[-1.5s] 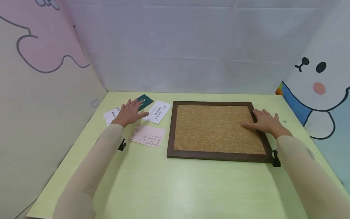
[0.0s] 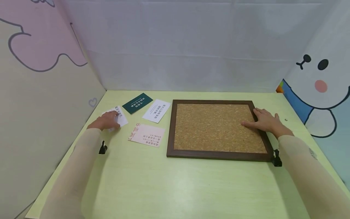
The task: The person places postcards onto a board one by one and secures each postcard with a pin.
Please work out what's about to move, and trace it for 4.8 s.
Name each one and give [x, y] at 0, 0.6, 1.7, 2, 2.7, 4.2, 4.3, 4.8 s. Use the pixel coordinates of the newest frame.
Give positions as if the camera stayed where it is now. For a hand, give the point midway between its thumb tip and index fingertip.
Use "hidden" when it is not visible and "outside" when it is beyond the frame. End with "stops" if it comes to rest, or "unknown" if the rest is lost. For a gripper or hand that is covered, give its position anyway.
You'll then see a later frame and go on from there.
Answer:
left hand: [118, 120] [117, 120] [106, 119] [104, 119] [105, 120] [100, 120] [100, 120] [97, 117]

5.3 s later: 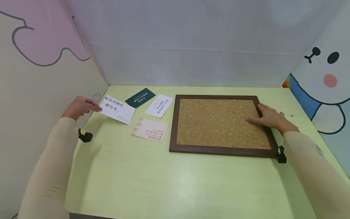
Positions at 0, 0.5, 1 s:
white postcard with two lines of black Chinese text: [117, 109] [115, 108] [120, 96]
left hand: [100, 110] [97, 109] [103, 99]

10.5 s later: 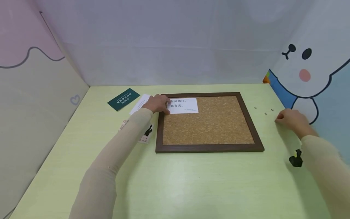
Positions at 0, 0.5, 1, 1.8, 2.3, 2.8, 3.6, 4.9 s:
small metal thumbtack: hidden hidden hidden [275, 118] [274, 117] [273, 114] [271, 110] [255, 103]
right hand: [278, 122] [278, 122] [278, 121] [277, 119] [276, 116] [275, 114] [272, 110] [256, 104]

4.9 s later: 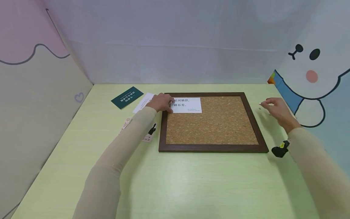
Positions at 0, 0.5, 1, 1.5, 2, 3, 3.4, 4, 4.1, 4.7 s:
small metal thumbtack: [260, 103] [252, 100] [240, 96] [228, 96] [219, 96] [203, 96] [199, 98] stops
right hand: [260, 104] [252, 101] [241, 98] [230, 98] [222, 98] [205, 97] [201, 97] stops

